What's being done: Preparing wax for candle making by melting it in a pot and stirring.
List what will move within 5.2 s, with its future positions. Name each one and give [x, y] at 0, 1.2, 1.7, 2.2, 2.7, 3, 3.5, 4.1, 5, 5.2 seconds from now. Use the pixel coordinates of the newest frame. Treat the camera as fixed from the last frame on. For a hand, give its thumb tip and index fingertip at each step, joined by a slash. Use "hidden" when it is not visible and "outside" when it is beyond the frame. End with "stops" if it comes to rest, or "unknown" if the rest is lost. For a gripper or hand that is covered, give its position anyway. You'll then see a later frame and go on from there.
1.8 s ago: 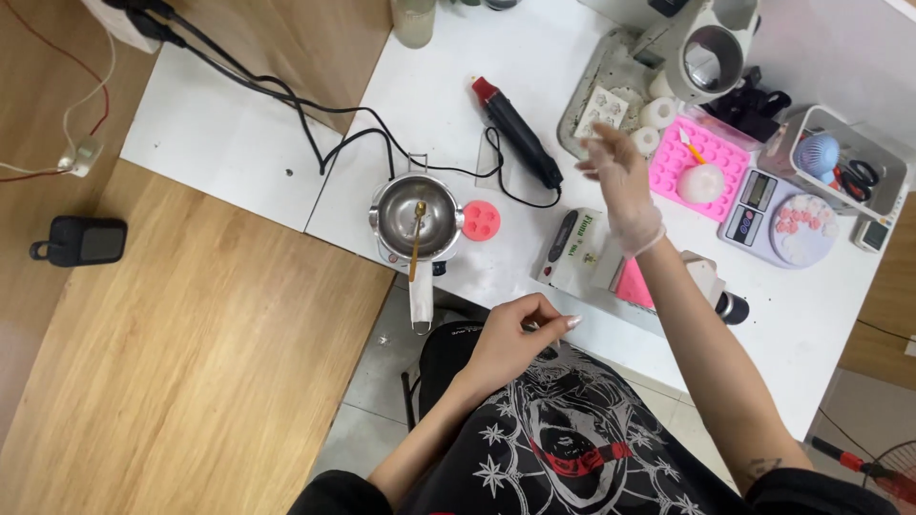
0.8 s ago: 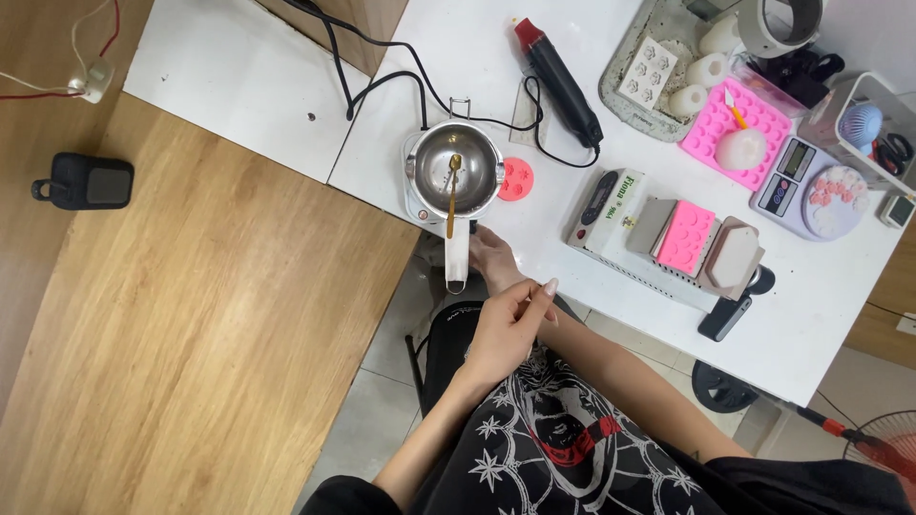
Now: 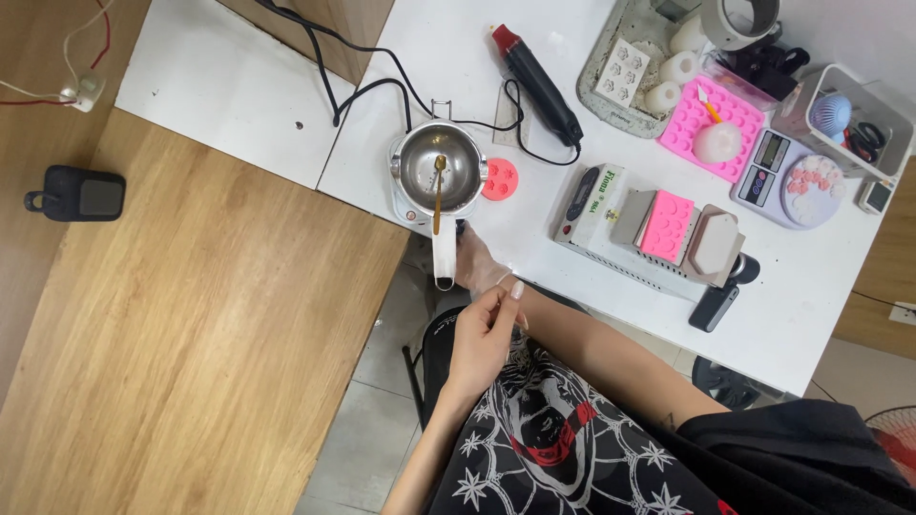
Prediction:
steel melting pot with white handle: [438, 169] [438, 169] [438, 169] [448, 153] [475, 203] stops
left hand: [516, 291]/[520, 321] [549, 339]/[566, 366] [522, 325]/[534, 354] [318, 390]/[343, 414] [256, 441]/[280, 434] [290, 435]/[313, 428] [347, 379]/[364, 376] [344, 383]/[361, 377] [243, 483]/[268, 459] outside
right hand: [455, 217]/[436, 225] [437, 214]/[440, 229] [451, 202]/[444, 213] [482, 232]/[463, 227] [417, 261]/[399, 267] [429, 267]/[412, 279] [443, 264]/[407, 277] [409, 240]/[400, 254] [373, 279]/[367, 300] [303, 364]/[283, 377]

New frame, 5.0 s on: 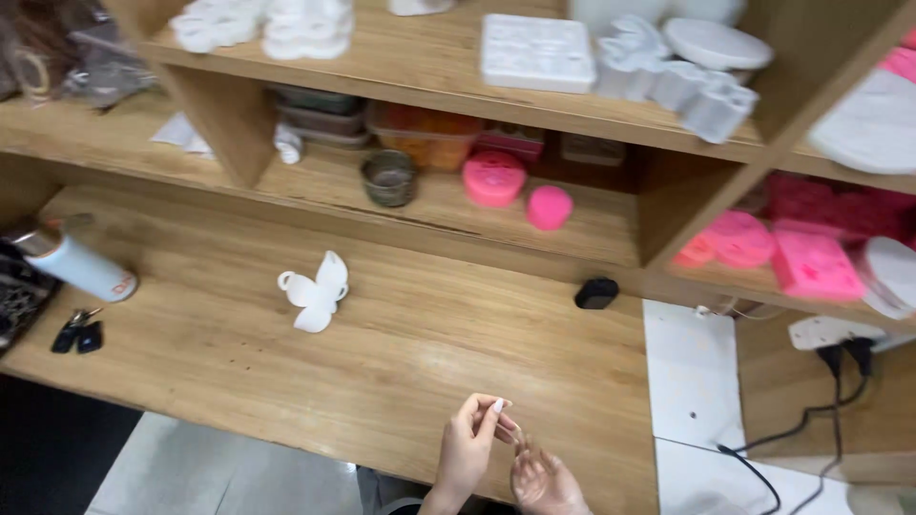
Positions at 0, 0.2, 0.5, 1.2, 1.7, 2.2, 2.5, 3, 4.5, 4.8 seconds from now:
plastic bag of wax pellets: hidden hidden [171, 97] [163, 97] [157, 98] [232, 349] [435, 418] [539, 423] [532, 390] [540, 394]
left hand: [494, 401]/[504, 413] [347, 361]/[368, 373] [94, 280]/[117, 278] [142, 81]/[153, 71] [167, 95]/[131, 49] [212, 385]/[199, 296] [426, 443]/[416, 381] [530, 425]/[535, 382] [538, 399]/[545, 363] [541, 397]/[548, 375]
right hand: [541, 450]/[522, 449] [493, 411]/[482, 398] [355, 359]/[340, 356] [280, 346]/[259, 348] [287, 374]/[265, 376] [352, 378]/[308, 390] [483, 411]/[442, 391] [571, 437]/[536, 417] [545, 381]/[541, 389] [555, 390]/[546, 386]

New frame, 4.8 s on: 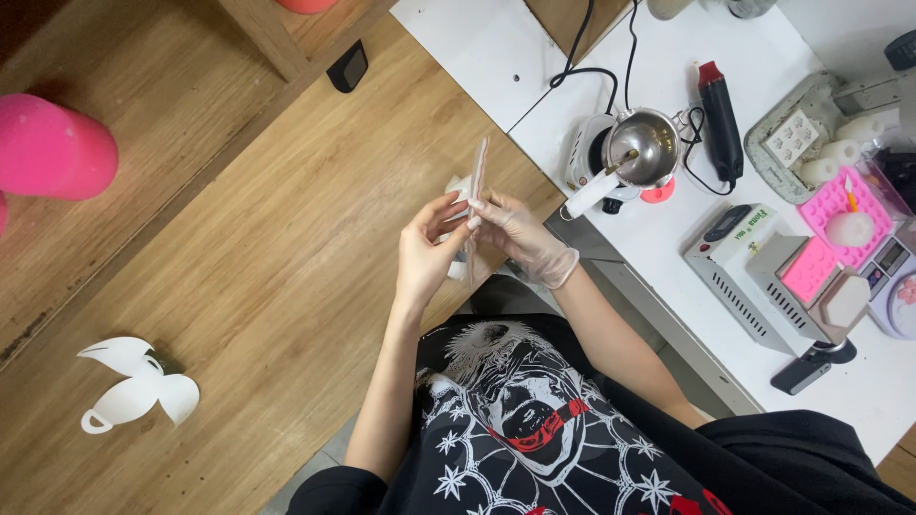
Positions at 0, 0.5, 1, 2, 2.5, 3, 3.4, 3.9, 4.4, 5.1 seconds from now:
plastic bag of wax pellets: [469, 217] [476, 214] [477, 214] [470, 193] [468, 198] [468, 206] [470, 203] [539, 120] [538, 135] [543, 133]
long gold spoon: [621, 163] [621, 163] [621, 163] [621, 163] [621, 163] [621, 163] [621, 163] [621, 163] [598, 172] [685, 114]
left hand: [473, 225]/[459, 194] [473, 223]/[463, 195] [475, 224]/[467, 198] [468, 209]/[471, 221] [470, 207]/[472, 215] [472, 204]/[473, 219] [447, 186]/[454, 211] [503, 90]/[492, 113] [505, 114]/[498, 132] [517, 114]/[507, 132]
right hand: [477, 202]/[467, 204] [488, 201]/[476, 200] [489, 204]/[476, 199] [483, 198]/[464, 211] [476, 200]/[458, 210] [475, 203]/[470, 212] [500, 186]/[480, 186] [662, 147]/[655, 126] [614, 175]/[603, 176] [713, 98]/[716, 97]

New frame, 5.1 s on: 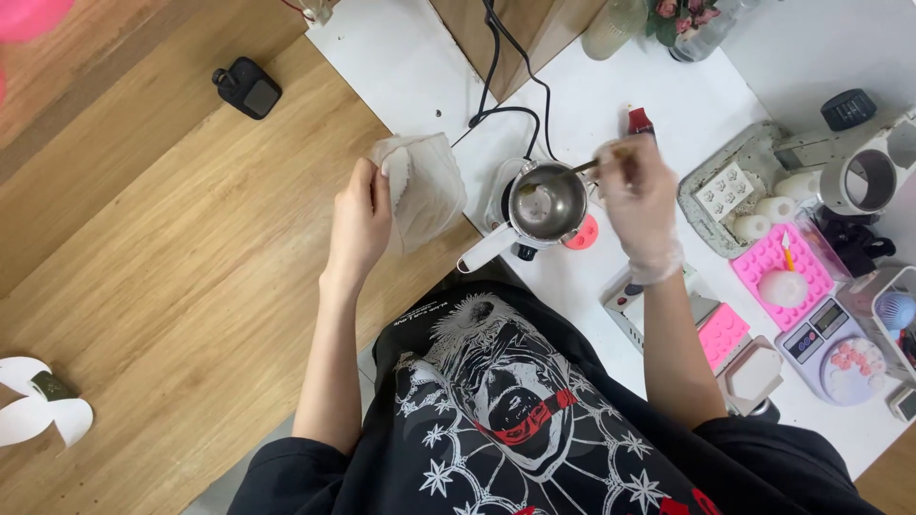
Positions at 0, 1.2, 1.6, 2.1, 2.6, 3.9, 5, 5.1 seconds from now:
plastic bag of wax pellets: [417, 189] [386, 185] [409, 187] [420, 188] [425, 189] [420, 197] [432, 196] [432, 197]
long gold spoon: [575, 170] hidden [484, 173] [544, 198] [570, 220] hidden [571, 232] [573, 228]
left hand: [385, 170]/[377, 187] [433, 179]/[428, 174] [437, 173]/[433, 181] [441, 176]/[435, 190] [442, 177]/[434, 196] [435, 192]/[431, 198] [444, 192]/[437, 212] [442, 194]/[436, 212]
right hand: [589, 161]/[595, 159] [451, 163]/[436, 159] [505, 168]/[491, 172] [594, 202]/[578, 201] [599, 237]/[595, 225] [425, 180]/[416, 166] [582, 247]/[583, 235] [593, 245]/[591, 232]

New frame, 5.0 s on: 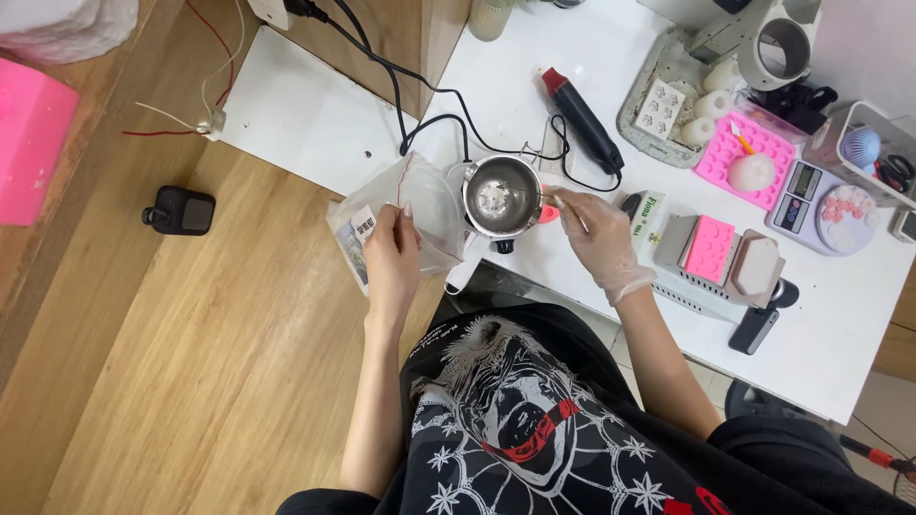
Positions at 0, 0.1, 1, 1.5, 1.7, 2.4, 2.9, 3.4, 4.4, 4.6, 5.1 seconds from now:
plastic bag of wax pellets: [396, 219] [397, 220] [383, 238] [379, 235] [383, 232] [396, 233] [402, 227] [389, 237] [379, 246] [376, 250] [393, 236]
long gold spoon: [541, 193] [541, 188] hidden hidden hidden [500, 181] [542, 197] hidden hidden [424, 188] [506, 177]
left hand: [406, 211]/[408, 232] [404, 213]/[407, 232] [410, 225]/[406, 218] [416, 217]/[409, 207] [419, 217]/[411, 204] [425, 221]/[421, 215] [425, 221]/[421, 216] [423, 223]/[417, 213] [411, 219]/[405, 213] [400, 224]/[396, 222] [406, 225]/[403, 235]
right hand: [557, 204]/[553, 192] [567, 198]/[559, 186] [409, 194]/[398, 187] [438, 175]/[426, 175] [413, 179]/[397, 179] [546, 160]/[531, 169] [567, 206]/[565, 202] [435, 198]/[426, 190] [422, 181]/[406, 181] [426, 188]/[421, 192] [552, 156]/[536, 165]

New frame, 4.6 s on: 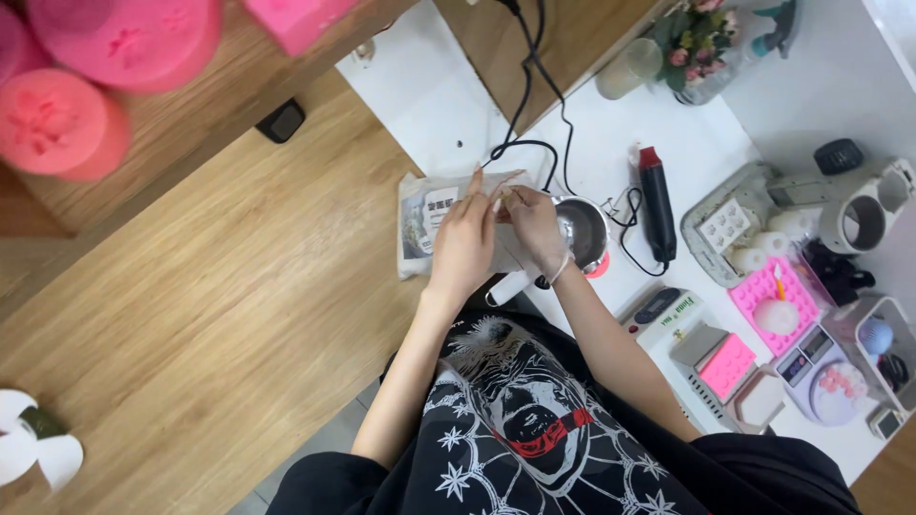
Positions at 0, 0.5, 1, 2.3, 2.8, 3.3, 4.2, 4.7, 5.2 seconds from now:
plastic bag of wax pellets: [458, 223] [480, 219] [485, 222] [456, 225] [472, 237] [489, 236] [470, 247] [455, 242] [459, 234]
long gold spoon: [504, 197] [585, 221] [613, 230] hidden [525, 216] [630, 234] hidden hidden hidden
left hand: [492, 211]/[488, 209] [496, 215]/[488, 223] [499, 216]/[491, 226] [498, 228]/[492, 222] [506, 229]/[496, 238] [510, 233]/[500, 245] [496, 234]/[493, 222] [498, 228]/[494, 222] [506, 226]/[501, 221]
right hand: [506, 197]/[497, 199] [636, 223]/[615, 224] [652, 245]/[640, 236] [482, 198]/[470, 185] [547, 205]/[532, 213] [678, 240]/[660, 239] [489, 219]/[488, 216] [478, 208]/[474, 190] [477, 198]/[469, 195]

